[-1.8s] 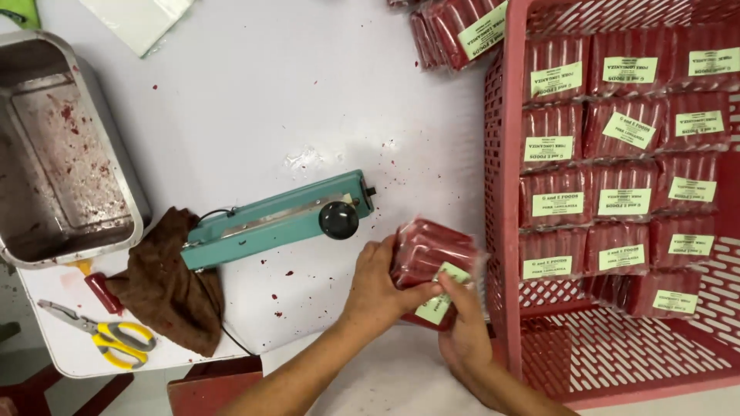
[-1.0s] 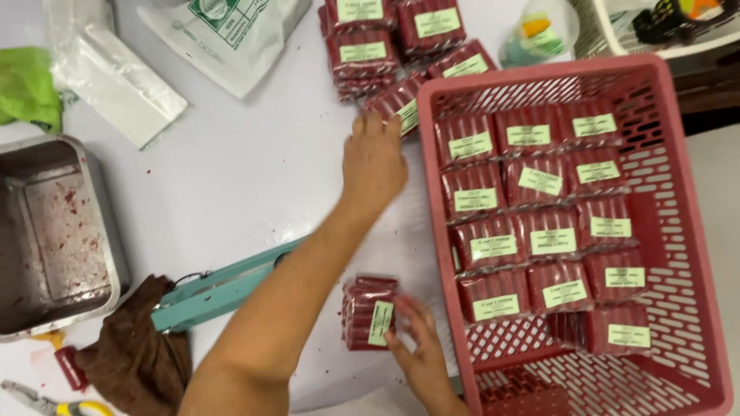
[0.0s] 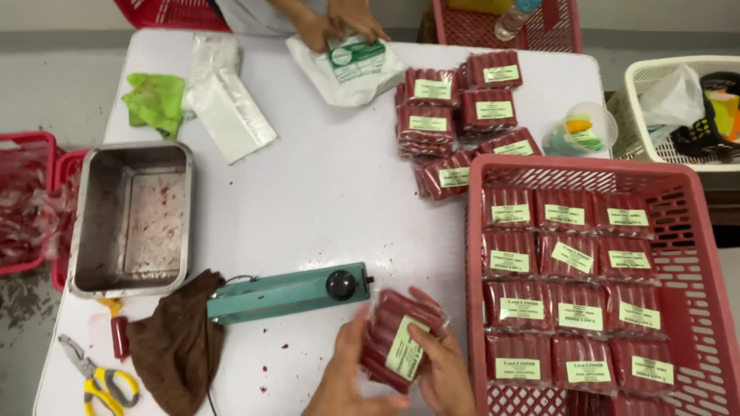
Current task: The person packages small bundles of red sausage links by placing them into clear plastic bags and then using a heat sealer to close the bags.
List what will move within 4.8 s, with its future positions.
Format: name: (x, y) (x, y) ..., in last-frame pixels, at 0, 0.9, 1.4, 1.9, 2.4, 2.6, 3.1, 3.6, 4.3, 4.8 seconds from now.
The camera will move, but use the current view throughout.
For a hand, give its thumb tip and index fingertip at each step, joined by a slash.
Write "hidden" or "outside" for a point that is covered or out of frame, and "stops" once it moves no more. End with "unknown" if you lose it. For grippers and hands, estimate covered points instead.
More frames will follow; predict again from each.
labeled pack of red sausages: (399, 337) (328, 349) (305, 318) (305, 320) (306, 320) (304, 319) (299, 316) (303, 320) (305, 321) (300, 316)
left hand: (406, 404)/(365, 306) (317, 344)/(318, 331) (291, 332)/(290, 323) (292, 331)/(289, 321) (294, 332)/(292, 321) (293, 331)/(293, 319) (287, 328)/(291, 313) (292, 332)/(293, 319) (297, 338)/(299, 325) (291, 325)/(293, 314)
right hand: (406, 327)/(411, 292) (315, 286)/(312, 270) (327, 259)/(321, 256) (340, 257)/(330, 256) (346, 260)/(330, 255) (349, 267)/(332, 258) (342, 267)/(327, 259) (347, 266)/(330, 260) (339, 258)/(327, 260) (334, 258)/(325, 257)

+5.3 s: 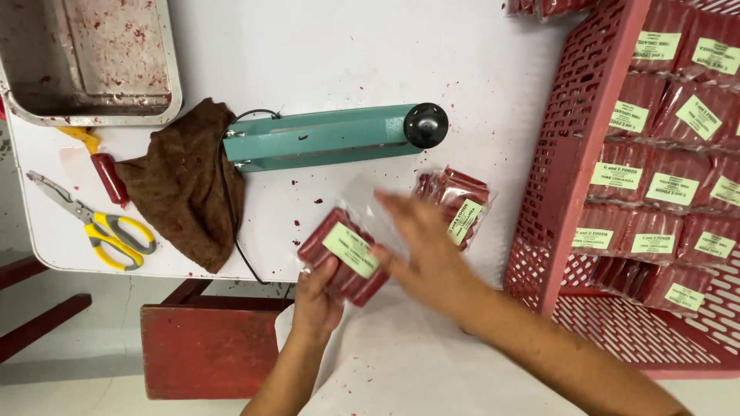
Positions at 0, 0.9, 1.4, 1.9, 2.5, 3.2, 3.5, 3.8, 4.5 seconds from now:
labeled pack of red sausages: (345, 257) (372, 247) stops
labeled pack of red sausages: (457, 210) (439, 217) (385, 243) (372, 201) (384, 226) (376, 235) (361, 189) (351, 180) (348, 180)
left hand: (338, 255)/(335, 234) (460, 199)/(440, 189) (367, 231)/(382, 221) (359, 194)/(367, 180) (369, 224)/(372, 204) (371, 236)/(370, 218) (342, 185)/(345, 163) (331, 193)/(334, 176) (343, 191)/(332, 175)
right hand: (374, 249)/(378, 196) (485, 220)/(488, 195) (449, 208)/(457, 164) (412, 110)/(413, 91) (414, 226)/(431, 198) (485, 97)/(464, 96) (364, 109)/(365, 92) (380, 87)/(373, 88) (403, 82)/(393, 87)

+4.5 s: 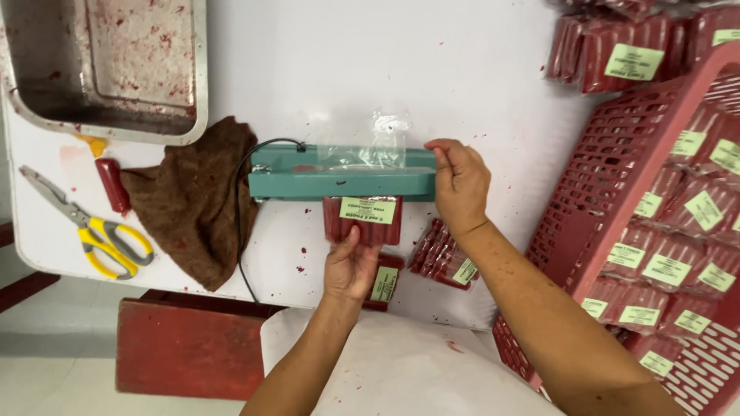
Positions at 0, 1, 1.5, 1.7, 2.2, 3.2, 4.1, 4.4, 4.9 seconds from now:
teal heat sealer: (349, 174) (352, 174) (353, 172) (354, 172) (357, 192) stops
labeled pack of red sausages: (363, 220) (364, 216) (365, 213) (365, 209) (372, 262) (377, 281) hidden hidden (382, 286)
labeled pack of red sausages: (450, 258) (450, 258) (450, 258) (450, 258) (450, 258) (458, 250) (414, 285) (391, 303) (399, 287)
left hand: (356, 229)/(345, 210) (358, 232)/(345, 214) (357, 233)/(343, 215) (356, 231)/(344, 215) (365, 284)/(356, 252) (381, 286)/(350, 251) (416, 237)/(414, 245) (383, 278)/(404, 263) (392, 279)/(394, 255)
right hand: (440, 147)/(428, 148) (441, 147)/(429, 150) (442, 149)/(429, 152) (443, 149)/(428, 151) (431, 218)/(445, 170) (476, 266)/(503, 246) unknown

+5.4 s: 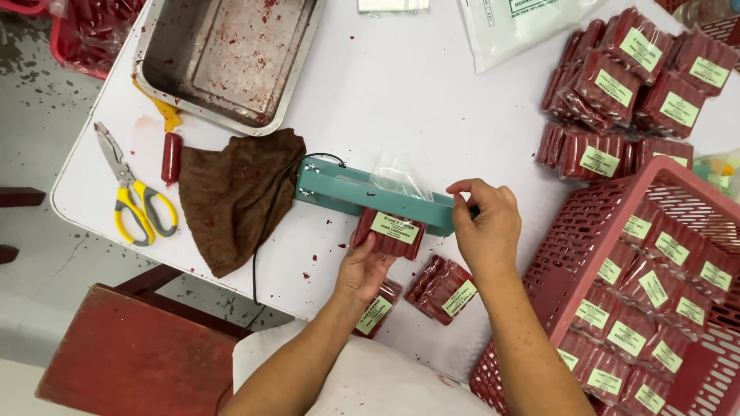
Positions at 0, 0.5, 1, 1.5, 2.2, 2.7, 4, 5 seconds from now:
labeled pack of red sausages: (390, 232) (385, 233) (381, 238) (382, 235) (383, 234) (381, 232) (384, 306) (383, 307)
labeled pack of red sausages: (445, 290) (445, 290) (445, 290) (445, 290) (445, 290) (445, 290) (457, 293) (407, 296)
left hand: (374, 241)/(365, 234) (368, 239)/(359, 230) (364, 247)/(356, 238) (368, 244)/(361, 231) (375, 243)/(366, 244) (374, 246)/(366, 235) (386, 297)/(366, 262) (409, 287)/(408, 279)
right hand: (458, 200)/(451, 196) (463, 195)/(453, 188) (462, 195)/(453, 187) (460, 194)/(451, 187) (461, 198)/(449, 189) (458, 195)/(450, 188) (450, 290)/(477, 280) (490, 215)/(500, 199)

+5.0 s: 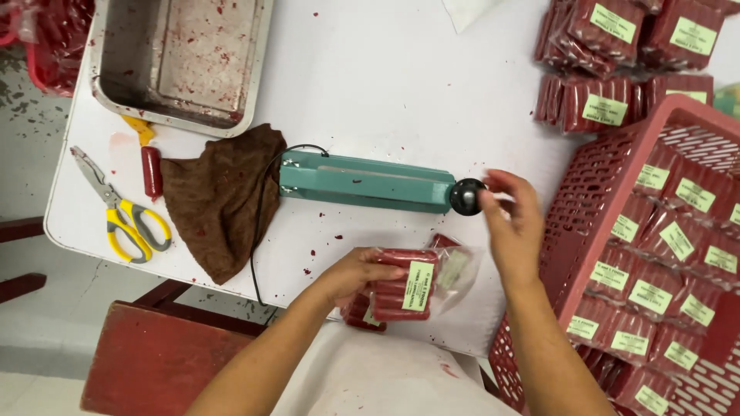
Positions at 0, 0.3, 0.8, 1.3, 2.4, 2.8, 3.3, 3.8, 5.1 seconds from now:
labeled pack of red sausages: (405, 284) (392, 223) (377, 223) (375, 222) (373, 221) (373, 220) (378, 251) (358, 314) (380, 297)
labeled pack of red sausages: (449, 263) (449, 263) (449, 263) (449, 263) (449, 263) (449, 263) (449, 263) (449, 263) (414, 302)
left hand: (406, 274)/(406, 265) (377, 217)/(381, 209) (360, 232)/(366, 223) (365, 228)/(361, 217) (367, 227)/(360, 217) (367, 227)/(360, 218) (369, 256)/(362, 237) (367, 303)/(358, 281) (410, 272)/(417, 262)
right hand: (480, 190)/(490, 170) (428, 178)/(433, 176) (447, 168)/(444, 166) (444, 164)/(441, 164) (442, 164)/(439, 164) (441, 163)/(439, 163) (435, 190)/(446, 162) (391, 358)/(391, 298) (465, 295)/(478, 284)

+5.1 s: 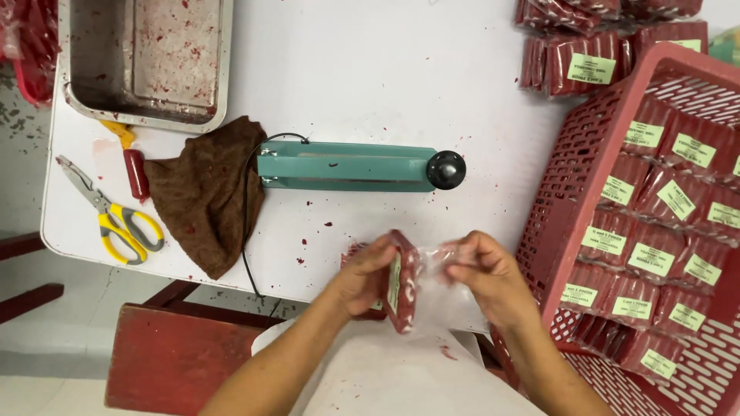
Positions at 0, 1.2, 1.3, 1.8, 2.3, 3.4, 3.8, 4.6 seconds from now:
labeled pack of red sausages: (400, 281) (361, 206) (361, 207) (361, 215) (363, 213) (362, 208) (363, 208) (350, 260)
left hand: (395, 251)/(403, 242) (342, 213)/(343, 205) (344, 214)/(343, 204) (347, 222)/(342, 213) (353, 219)/(347, 210) (351, 215)/(346, 206) (351, 219)/(346, 211) (341, 264)/(334, 241)
right hand: (448, 269)/(461, 257) (429, 131)/(423, 134) (430, 133)/(423, 135) (428, 132)/(421, 135) (425, 131)/(418, 136) (425, 131)/(419, 137) (425, 130)/(420, 136) (385, 232)/(389, 193)

